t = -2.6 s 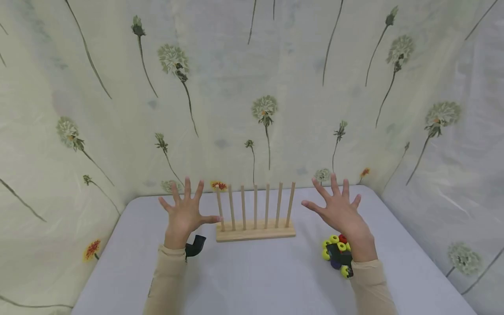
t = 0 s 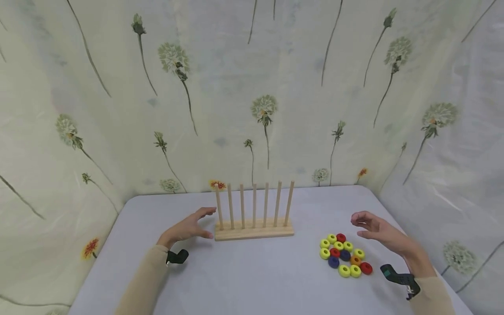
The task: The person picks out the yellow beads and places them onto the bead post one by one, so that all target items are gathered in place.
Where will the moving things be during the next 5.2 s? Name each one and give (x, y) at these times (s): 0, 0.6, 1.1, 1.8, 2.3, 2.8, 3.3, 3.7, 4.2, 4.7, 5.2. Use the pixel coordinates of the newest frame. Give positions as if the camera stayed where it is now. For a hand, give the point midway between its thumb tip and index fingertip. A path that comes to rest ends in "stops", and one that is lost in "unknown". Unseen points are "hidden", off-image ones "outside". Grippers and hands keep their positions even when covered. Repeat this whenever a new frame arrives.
yellow ring bead: (359, 254) (359, 254) (359, 254) (359, 254) (359, 254) (357, 252) (358, 251) (360, 249) (362, 245) (364, 238) (364, 230)
left hand: (226, 219) (229, 226) stops
right hand: (360, 224) (366, 236) (367, 242) (364, 246) (361, 248) (360, 248) (362, 248) (363, 244) (364, 241) (367, 233) (367, 227)

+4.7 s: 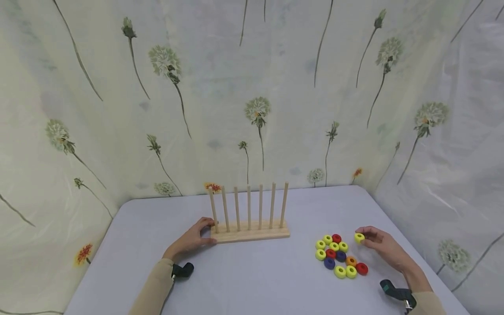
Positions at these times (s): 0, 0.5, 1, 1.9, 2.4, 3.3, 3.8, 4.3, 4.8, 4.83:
yellow ring bead: (359, 238) (359, 230) (353, 224) (323, 217) (300, 219) (283, 212) (283, 207) (284, 202) (280, 187) (280, 187)
right hand: (363, 233) (362, 227) (357, 220) (329, 215) (307, 217) (290, 210) (290, 205) (291, 200) (288, 185) (288, 184)

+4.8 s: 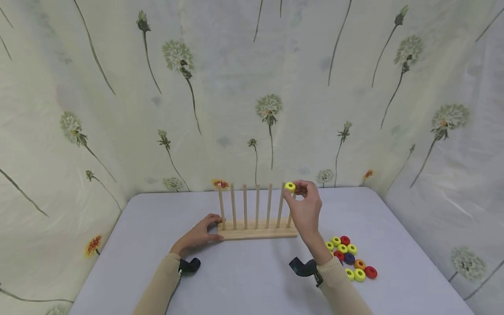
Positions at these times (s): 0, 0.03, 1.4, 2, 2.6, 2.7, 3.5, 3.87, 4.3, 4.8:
yellow ring bead: (290, 187) (290, 186) (285, 179) (284, 179) (278, 226) stops
right hand: (298, 185) (298, 184) (293, 178) (291, 178) (292, 179) (292, 179) (295, 180) (295, 192) (296, 212) (304, 223)

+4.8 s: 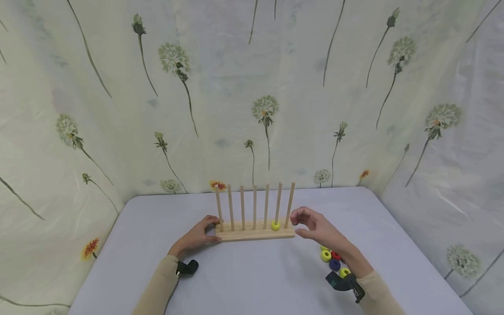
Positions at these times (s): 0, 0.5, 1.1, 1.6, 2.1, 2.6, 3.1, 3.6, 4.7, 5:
yellow ring bead: (349, 248) (349, 248) (349, 248) (349, 248) (349, 248) (349, 248) (349, 247) (351, 245) (337, 224) (324, 220)
right hand: (301, 222) (325, 234) (357, 235) (359, 239) (355, 243) (355, 245) (355, 245) (357, 242) (342, 221) (330, 218)

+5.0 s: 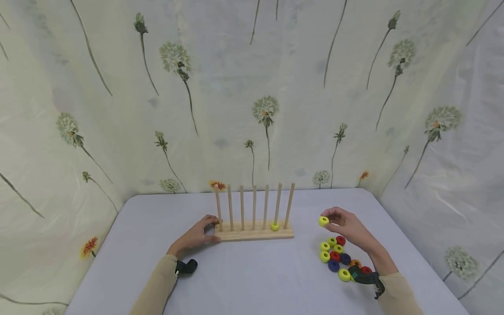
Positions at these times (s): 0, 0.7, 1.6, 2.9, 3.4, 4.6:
yellow ring bead: (324, 220) (295, 224) (283, 210) (286, 191) (285, 182) (280, 180)
right hand: (330, 219) (302, 222) (290, 207) (293, 190) (292, 181) (289, 179)

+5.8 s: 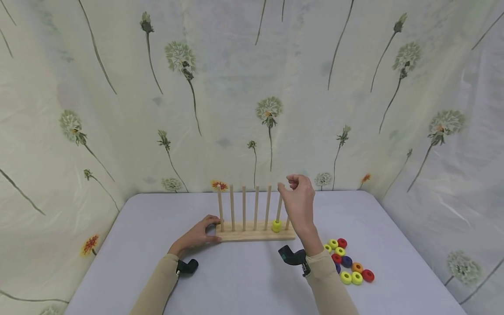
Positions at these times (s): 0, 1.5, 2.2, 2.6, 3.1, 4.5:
right hand: (291, 181) (296, 215) (327, 234) (347, 249) (361, 263) (365, 271)

